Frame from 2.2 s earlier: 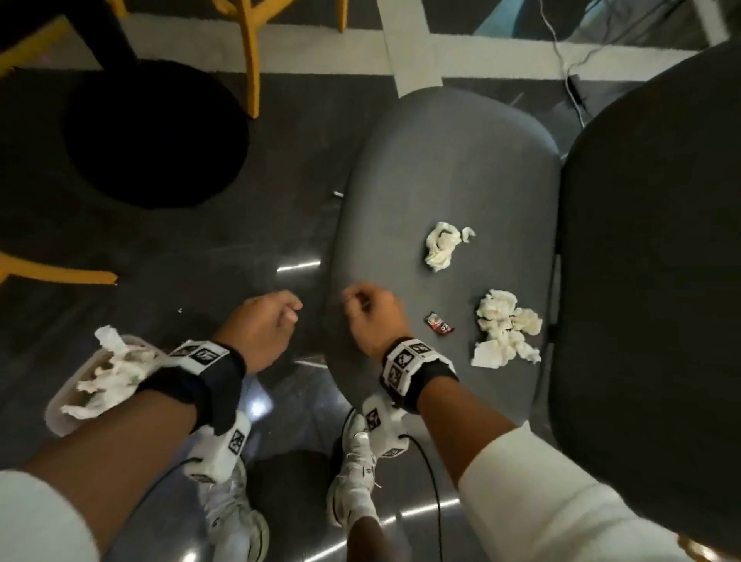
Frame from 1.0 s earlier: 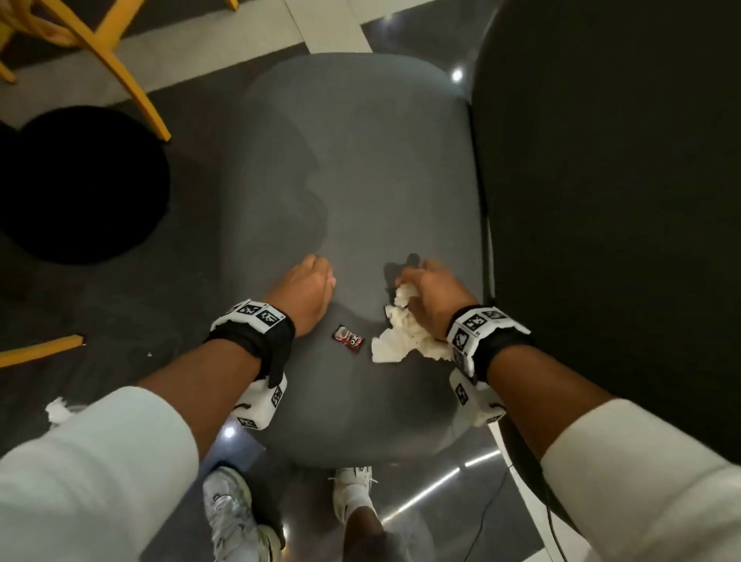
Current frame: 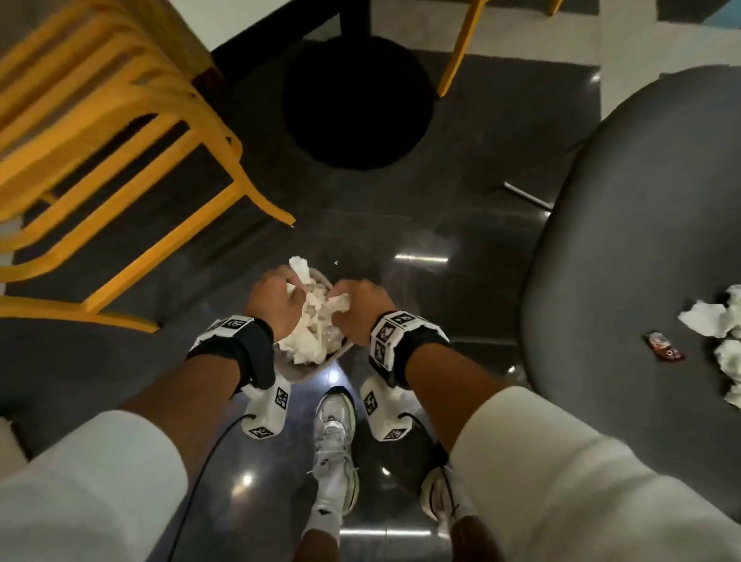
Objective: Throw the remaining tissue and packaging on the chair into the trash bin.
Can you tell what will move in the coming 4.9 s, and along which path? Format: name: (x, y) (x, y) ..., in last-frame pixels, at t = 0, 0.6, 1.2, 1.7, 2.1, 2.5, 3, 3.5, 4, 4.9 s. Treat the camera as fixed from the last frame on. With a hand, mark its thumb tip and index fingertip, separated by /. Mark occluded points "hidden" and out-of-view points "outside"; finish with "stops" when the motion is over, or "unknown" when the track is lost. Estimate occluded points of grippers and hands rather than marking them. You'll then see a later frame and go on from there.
long twisted white tissue: (711, 316) (711, 316) (711, 316) (708, 313) (727, 295) (703, 284) (627, 246) (344, 300) (296, 302) hidden
crumpled white tissue: (731, 365) (731, 365) (731, 365) (724, 354) (723, 343) (727, 337) (632, 286) (355, 334) (316, 320) hidden
small red candy wrapper: (663, 345) (663, 345) (663, 345) (663, 345) (650, 316) (637, 285) (618, 244) hidden hidden hidden
left hand: (301, 290)/(302, 291) (368, 297)/(378, 294) (682, 353)/outside (692, 314)/(705, 319) (667, 344)/(688, 338) (707, 299)/(714, 289) (642, 269)/(630, 260) (349, 322)/(339, 314) (291, 330)/(282, 305) (324, 347)/(330, 341)
right hand: (335, 313)/(328, 299) (474, 314)/(465, 305) outside outside/(740, 341) (737, 353)/outside outside (646, 275)/(653, 265) (366, 317)/(363, 310) (321, 328)/(322, 310) (462, 404)/(454, 414)

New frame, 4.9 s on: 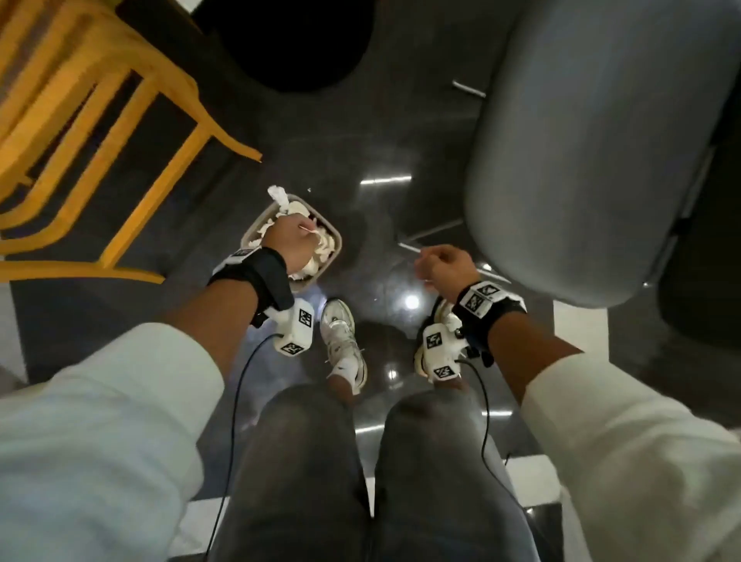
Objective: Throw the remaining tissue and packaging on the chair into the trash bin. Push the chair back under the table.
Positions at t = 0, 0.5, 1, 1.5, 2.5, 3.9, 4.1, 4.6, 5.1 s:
gray padded chair: (631, 156) (631, 156) (631, 156) (631, 156) outside (693, 136) (696, 127) (700, 118) (677, 121)
left hand: (314, 242)/(318, 237) (440, 324)/(452, 327) (697, 391)/(699, 395) outside outside unknown
right hand: (420, 262)/(414, 267) (618, 441)/(617, 450) outside outside outside unknown

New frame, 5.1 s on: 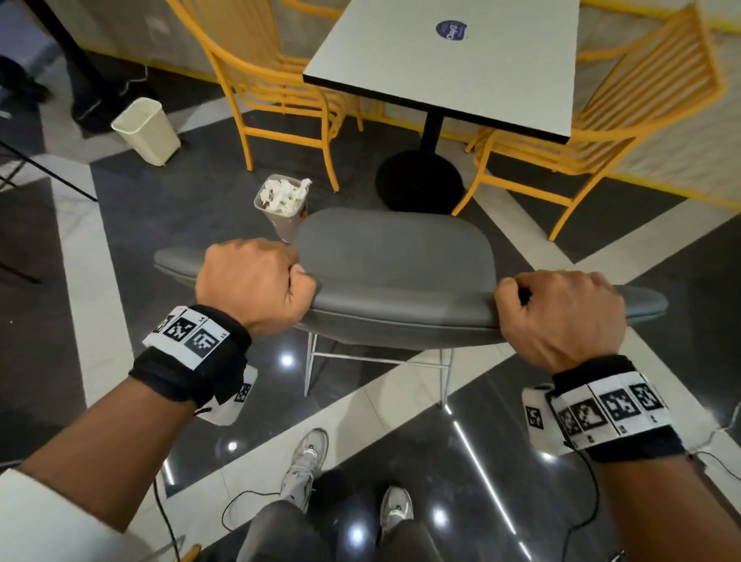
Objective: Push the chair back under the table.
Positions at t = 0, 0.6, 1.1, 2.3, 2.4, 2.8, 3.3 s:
gray padded chair: (399, 295) (335, 261) (351, 242) (385, 121) (386, 117) (391, 95) (385, 97)
left hand: (302, 273)/(277, 288) (243, 228)/(223, 243) (252, 207)/(242, 220) (320, 68)/(308, 84) (324, 64)/(311, 78) (335, 45)/(321, 62) (327, 45)/(313, 59)
right hand: (518, 276)/(531, 316) (437, 253)/(450, 295) (452, 244)/(459, 280) (473, 101)/(475, 129) (476, 93)/(479, 121) (481, 72)/(487, 96) (471, 69)/(480, 94)

